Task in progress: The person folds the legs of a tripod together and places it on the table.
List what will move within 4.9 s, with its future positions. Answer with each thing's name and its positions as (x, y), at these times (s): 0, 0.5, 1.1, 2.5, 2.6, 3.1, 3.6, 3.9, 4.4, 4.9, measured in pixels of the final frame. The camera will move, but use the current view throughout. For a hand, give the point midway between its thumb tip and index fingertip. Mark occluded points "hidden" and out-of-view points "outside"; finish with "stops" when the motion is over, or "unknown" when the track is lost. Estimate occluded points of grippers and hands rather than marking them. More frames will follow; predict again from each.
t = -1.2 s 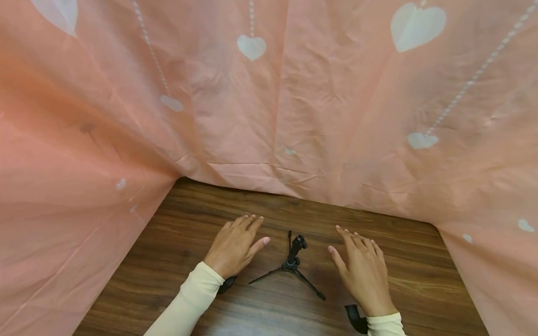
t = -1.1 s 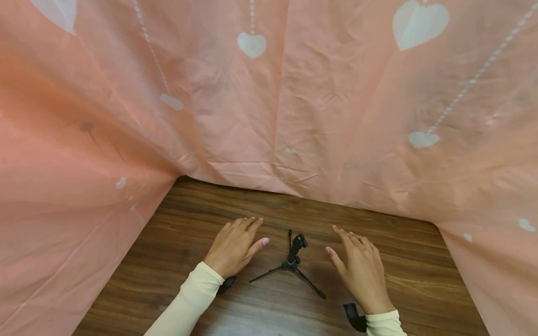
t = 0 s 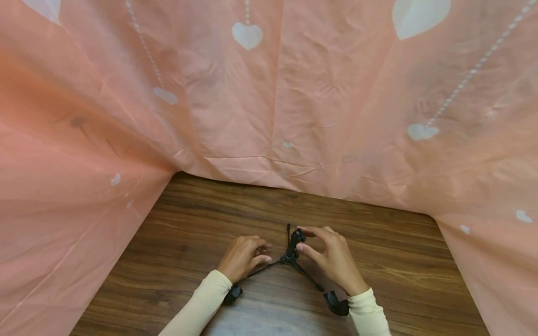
left hand: (276, 254) (280, 261) stops

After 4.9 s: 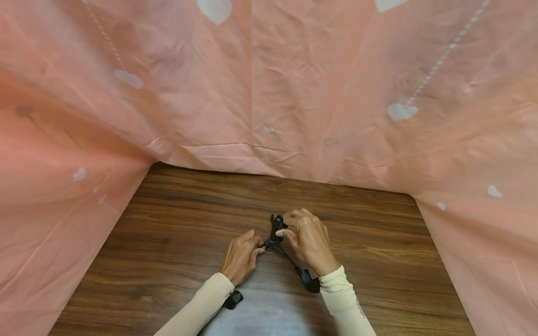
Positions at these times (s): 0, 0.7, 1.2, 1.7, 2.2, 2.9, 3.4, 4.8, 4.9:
left hand: (268, 248) (267, 247) (268, 245) (270, 243) (271, 242) (270, 241) (271, 241) (292, 221) (291, 222)
right hand: (282, 229) (281, 228) (281, 228) (280, 227) (280, 227) (279, 227) (280, 227) (283, 252) (283, 252)

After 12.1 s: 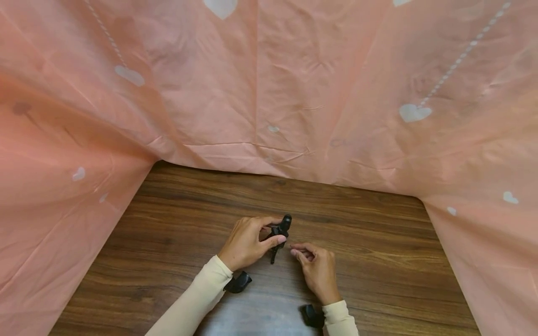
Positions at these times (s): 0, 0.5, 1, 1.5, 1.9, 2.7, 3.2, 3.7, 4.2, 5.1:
black mini tripod: (280, 236) (280, 240) (279, 241) (279, 241) (279, 241) (279, 237) (276, 228) stops
left hand: (289, 229) (289, 230) (290, 233) (289, 232) (294, 230) (289, 225) (278, 214) (267, 211) (257, 212) (250, 223)
right hand: (296, 249) (296, 249) (290, 251) (289, 251) (290, 252) (295, 251) (293, 246) (289, 247) (297, 244) (314, 240)

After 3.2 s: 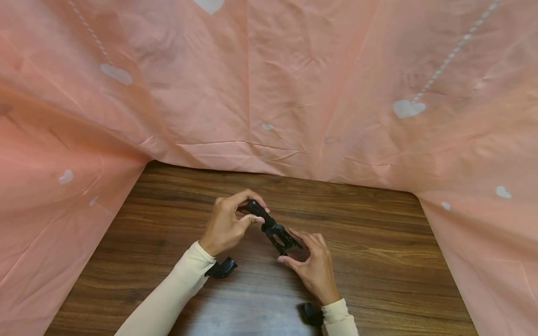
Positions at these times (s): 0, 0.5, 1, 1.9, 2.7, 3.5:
black mini tripod: (271, 227) (265, 226) (264, 225) (267, 228) (263, 239) (262, 246)
left hand: (272, 213) (261, 211) (251, 212) (245, 222) (240, 237) (241, 242)
right hand: (288, 245) (284, 246) (292, 243) (309, 238) (302, 245) (298, 253)

